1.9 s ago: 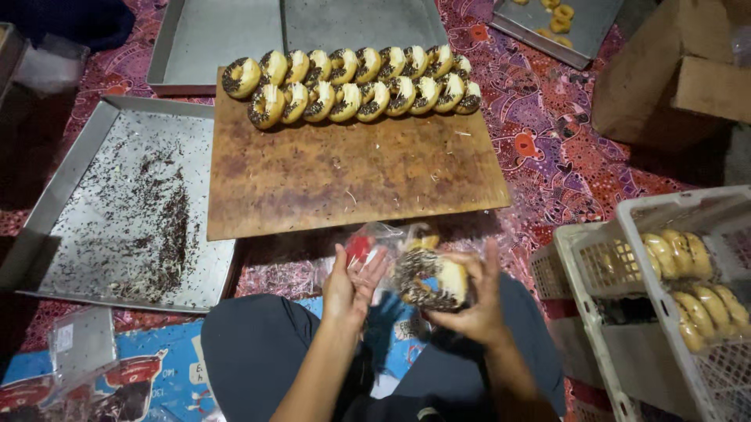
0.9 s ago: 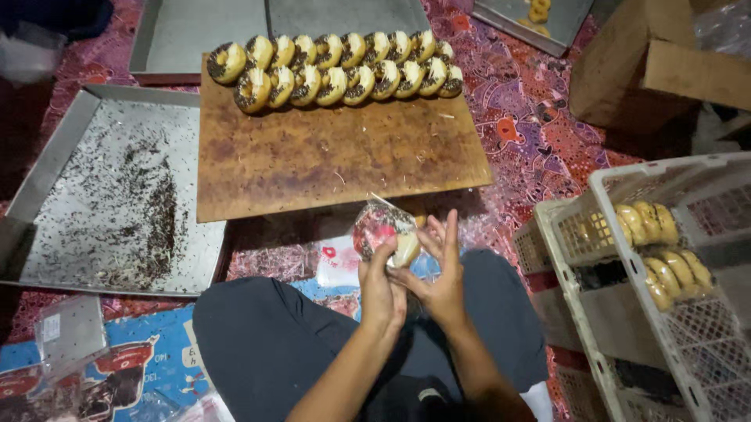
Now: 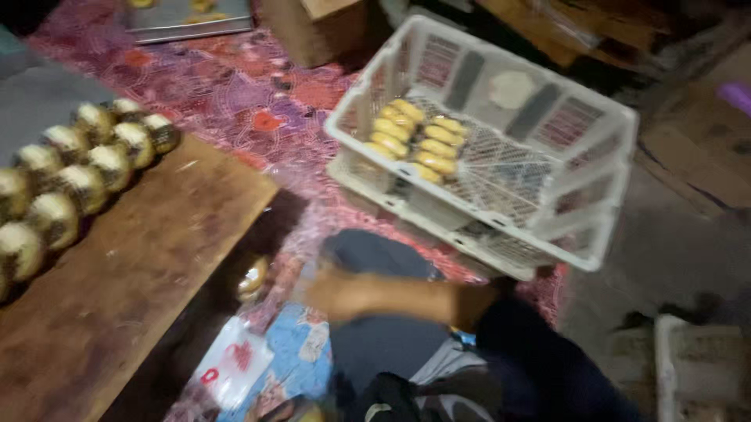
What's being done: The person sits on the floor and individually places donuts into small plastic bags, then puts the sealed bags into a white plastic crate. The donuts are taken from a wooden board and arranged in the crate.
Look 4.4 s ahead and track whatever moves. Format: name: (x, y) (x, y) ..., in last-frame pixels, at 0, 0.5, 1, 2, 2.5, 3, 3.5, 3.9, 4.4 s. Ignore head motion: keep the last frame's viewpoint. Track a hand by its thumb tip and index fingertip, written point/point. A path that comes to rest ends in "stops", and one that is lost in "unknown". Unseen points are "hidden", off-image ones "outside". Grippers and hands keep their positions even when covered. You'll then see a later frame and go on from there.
chocolate and cream donut: hidden hidden (375, 322) (422, 294) (469, 176) hidden hidden hidden hidden
wrapped donut: (251, 278) (251, 278) (251, 278) (386, 277) (463, 188) hidden hidden hidden hidden
clear bag with red logo: hidden hidden (376, 324) (422, 294) (469, 176) hidden hidden hidden hidden
clear bag with red logo: (233, 362) (233, 362) (233, 362) (233, 362) (233, 362) (233, 362) (244, 357) outside outside
left hand: (328, 367)/(326, 362) (374, 325)/(373, 324) (363, 349)/(360, 347) (321, 353)/(319, 344) (316, 390)/(299, 375) (247, 359)/(205, 351) (250, 362)/(210, 356) (182, 411)/(169, 403) outside
right hand: (322, 320)/(303, 300) (304, 355)/(298, 353) (395, 311)/(399, 313) (427, 282)/(400, 231) (466, 205)/(469, 157) (250, 328)/(235, 320) (226, 352)/(212, 335) (209, 418)/(206, 414) outside

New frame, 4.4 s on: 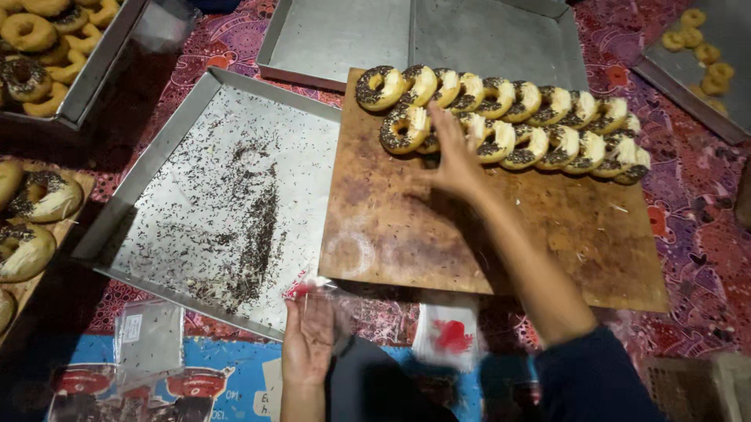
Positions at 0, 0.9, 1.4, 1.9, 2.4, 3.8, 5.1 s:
chocolate and cream donut: (405, 129) (514, 358) (569, 379) (537, 364) (530, 375) (508, 386) (495, 368)
clear bag with red logo: (311, 299) (465, 348) (576, 392) (564, 394) (564, 413) (530, 406) (504, 376)
left hand: (288, 305)/(310, 290) (419, 332)/(445, 302) (524, 354)/(533, 342) (516, 341)/(521, 336) (501, 344)/(518, 343) (484, 369)/(500, 363) (478, 365)/(503, 357)
right hand: (402, 192)/(422, 121) (501, 391)/(605, 323) (544, 416)/(679, 379) (543, 408)/(636, 350) (558, 406)/(563, 356) outside/(530, 379) (515, 383)/(524, 365)

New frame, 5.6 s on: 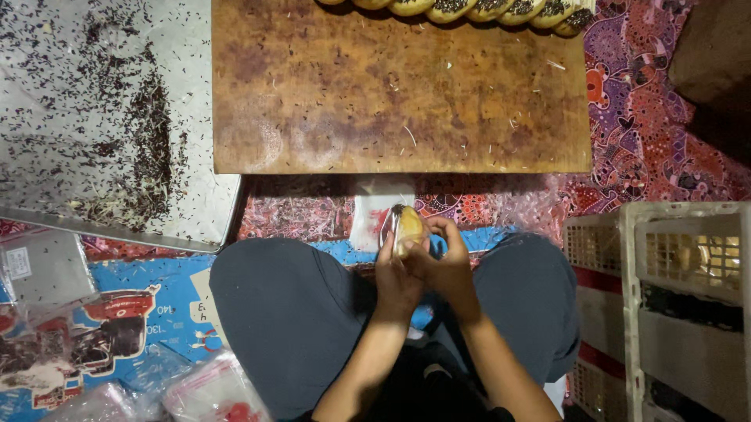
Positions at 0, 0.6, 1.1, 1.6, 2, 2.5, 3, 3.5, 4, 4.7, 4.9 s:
chocolate and cream donut: (405, 231) (403, 228) (406, 226) (417, 232) (422, 236) (459, 276) (494, 382) (472, 350) (276, 336) (442, 198) (442, 198)
clear bag with red logo: (401, 231) (400, 228) (406, 228) (417, 233) (422, 238) (459, 276) (499, 375) (472, 359) (277, 338) (442, 198) (442, 198)
left hand: (387, 233)/(410, 225) (387, 234)/(413, 223) (395, 236)/(422, 222) (414, 243)/(433, 237) (416, 248)/(433, 242) (431, 266)/(443, 254) (482, 346)/(484, 333) (464, 334)/(490, 293) (259, 363)/(260, 363) (359, 232)/(347, 189) (362, 235)/(346, 193)
right hand: (410, 246)/(426, 224) (410, 246)/(427, 222) (415, 247)/(436, 220) (444, 249)/(451, 229) (443, 260)/(456, 236) (479, 260)/(473, 250) (527, 324)/(539, 302) (461, 352)/(447, 314) (311, 320)/(313, 321) (394, 205)/(395, 186) (359, 203)/(348, 184)

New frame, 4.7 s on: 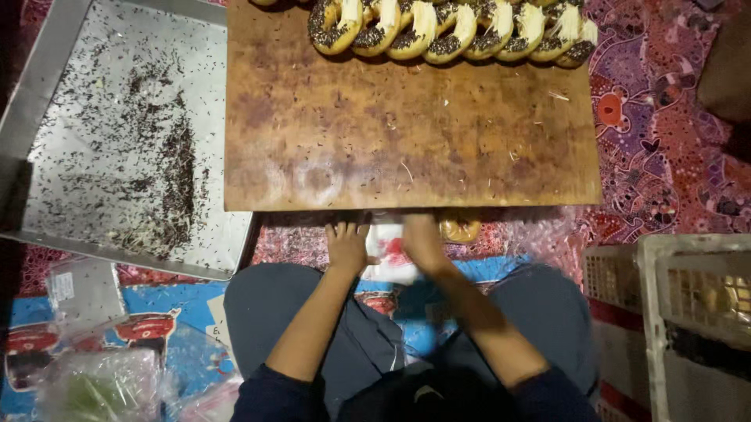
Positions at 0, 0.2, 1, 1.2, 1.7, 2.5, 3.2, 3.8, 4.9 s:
chocolate and cream donut: (336, 25) (336, 25) (314, 14) (328, 129) (387, 274) outside outside hidden (496, 227)
clear bag with red logo: (392, 251) (393, 254) (270, 230) (288, 207) (371, 232) (476, 387) (431, 420) hidden (495, 227)
left hand: (376, 259)/(365, 217) (380, 261)/(365, 221) (221, 218)/(244, 193) (242, 211)/(270, 187) (367, 250)/(351, 234) (458, 379)/(463, 365) (421, 389)/(425, 376) (428, 408)/(440, 366) (400, 267)/(382, 233)
right hand: (411, 232)/(412, 213) (377, 230)/(367, 212) (320, 58)/outside (340, 162)/(385, 47) (393, 298)/(468, 215) (510, 364)/(508, 351) (508, 340)/(513, 317) (454, 357)/(448, 331) (466, 219)/(481, 212)

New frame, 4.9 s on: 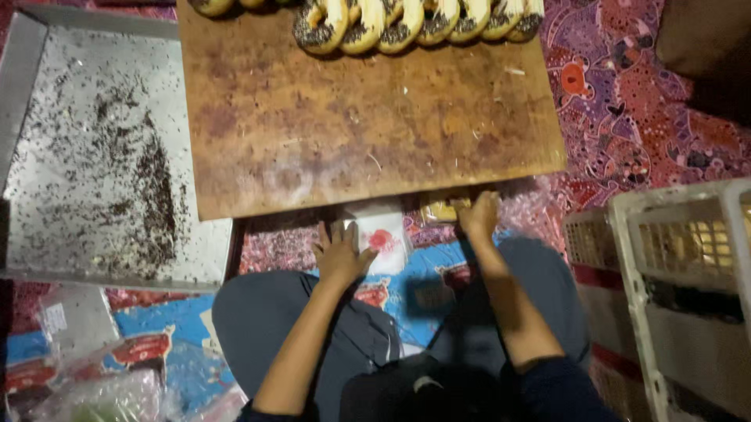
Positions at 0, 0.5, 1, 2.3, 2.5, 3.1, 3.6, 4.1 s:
chocolate and cream donut: (465, 207) (449, 207) stops
chocolate and cream donut: (320, 25) (320, 25) (320, 25) (371, 226) (395, 257) (425, 384) (339, 326) (305, 322)
clear bag with red logo: (465, 207) (449, 207) stops
clear bag with red logo: (378, 240) (373, 248) (320, 254) (363, 245) (401, 297) outside (343, 352) (306, 325)
left hand: (376, 258)/(355, 227) (364, 259)/(346, 218) (286, 249)/(280, 234) (360, 236)/(376, 227) (387, 264)/(366, 243) (421, 390)/(430, 378) (303, 342)/(313, 332) (289, 342)/(288, 335)
right hand: (438, 203)/(452, 195) (362, 228)/(362, 210) (353, 292)/(340, 246) (390, 287)/(449, 223) (420, 281)/(414, 267) (486, 328)/(468, 277) (359, 303)/(344, 306) (335, 306)/(331, 294)

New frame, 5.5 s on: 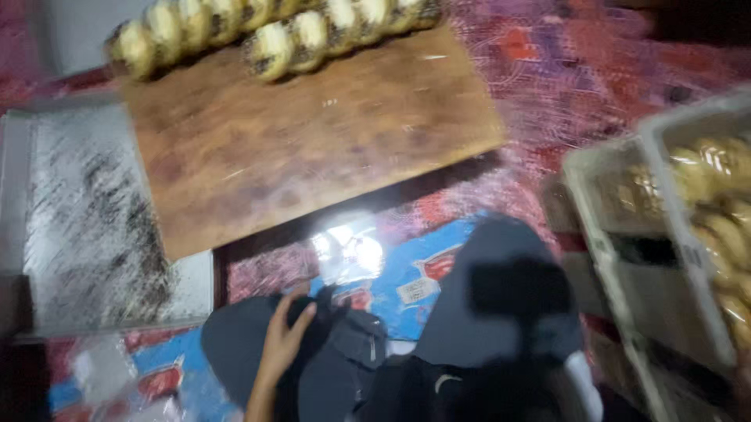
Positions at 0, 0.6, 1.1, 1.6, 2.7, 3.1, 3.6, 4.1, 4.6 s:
chocolate and cream donut: (270, 52) (270, 52) (270, 52) (290, 255) (366, 376) (355, 375) (273, 360) (411, 212) (403, 202)
clear bag with red logo: (349, 251) (343, 259) (188, 283) (225, 245) (361, 376) (353, 383) (272, 364) (410, 212) (403, 202)
left hand: (314, 309)/(308, 290) (330, 263)/(301, 233) (164, 282)/(187, 261) (189, 251)/(207, 224) (325, 368)/(337, 360) (295, 413)/(316, 368) (260, 393)/(255, 388) (335, 275)/(304, 243) (350, 271)/(317, 240)
right hand: (645, 298)/(650, 260) (324, 255)/(327, 248) (239, 125)/(228, 36) (278, 276)/(294, 176) (369, 341)/(358, 325) (353, 402)/(336, 380) (297, 347)/(303, 344) (375, 222)/(373, 211) (342, 255)/(349, 251)

